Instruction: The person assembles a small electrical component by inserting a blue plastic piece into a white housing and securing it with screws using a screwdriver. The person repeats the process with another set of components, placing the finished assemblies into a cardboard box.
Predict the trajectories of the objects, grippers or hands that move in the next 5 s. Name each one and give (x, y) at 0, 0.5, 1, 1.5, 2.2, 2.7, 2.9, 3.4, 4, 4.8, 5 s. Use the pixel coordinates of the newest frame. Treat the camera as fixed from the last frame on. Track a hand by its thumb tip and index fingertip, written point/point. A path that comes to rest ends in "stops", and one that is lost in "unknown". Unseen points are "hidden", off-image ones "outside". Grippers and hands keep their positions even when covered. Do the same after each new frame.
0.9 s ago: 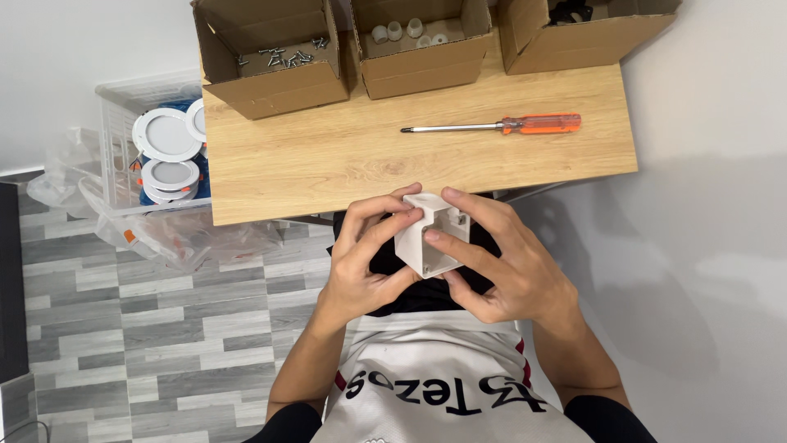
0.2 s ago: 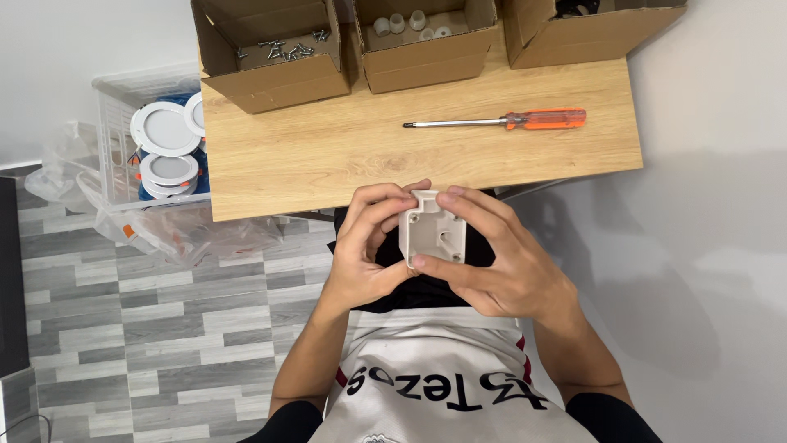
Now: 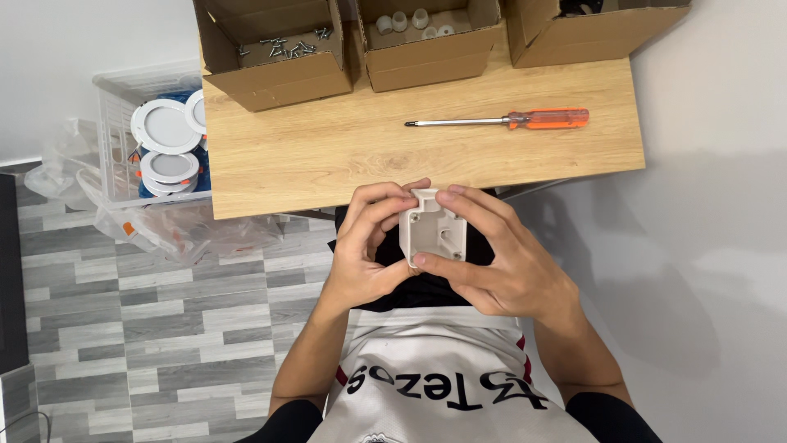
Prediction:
white plastic housing box: (433, 230) (432, 233) (431, 229) (425, 219) (456, 107) outside outside stops
white and blue socket assembly: hidden hidden hidden hidden hidden hidden hidden (199, 175) (192, 176) (184, 145) (181, 137)
left hand: (437, 259)/(417, 200) (438, 273)/(414, 203) (427, 288)/(416, 189) (423, 245)/(420, 192) (414, 263)/(408, 220) (399, 260)/(400, 239) (385, 248)/(384, 230) (365, 243)/(348, 212) (216, 173)/(208, 165) (243, 172)/(225, 152) (206, 148)/(168, 124)
right hand: (442, 256)/(415, 261) (442, 267)/(436, 239) (429, 256)/(440, 211) (426, 258)/(437, 168) (446, 151)/(477, 56) outside outside (413, 168)/(406, 158) (408, 164)/(409, 165) stops

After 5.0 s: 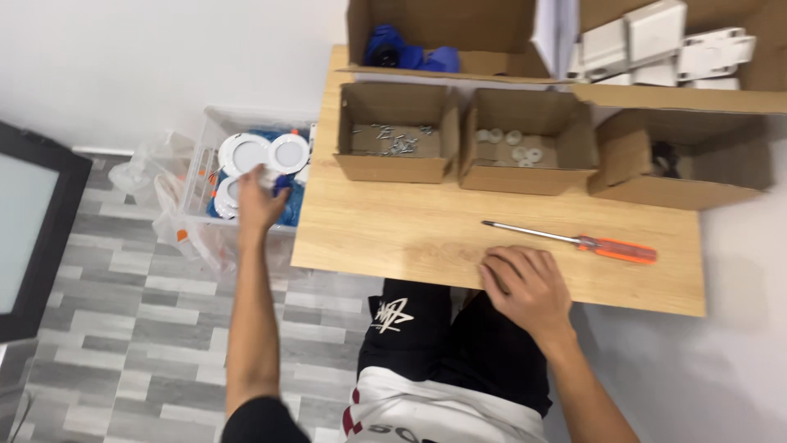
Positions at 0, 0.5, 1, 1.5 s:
white and blue socket assembly: (274, 182) (439, 243) (517, 279) (507, 276)
left hand: (287, 192)/(262, 166) (432, 265)/(418, 206) (499, 281)/(512, 247) (503, 267)/(499, 250)
right hand: (483, 263)/(485, 261) (485, 277)/(491, 263) (480, 298)/(511, 236) (479, 298)/(510, 238)

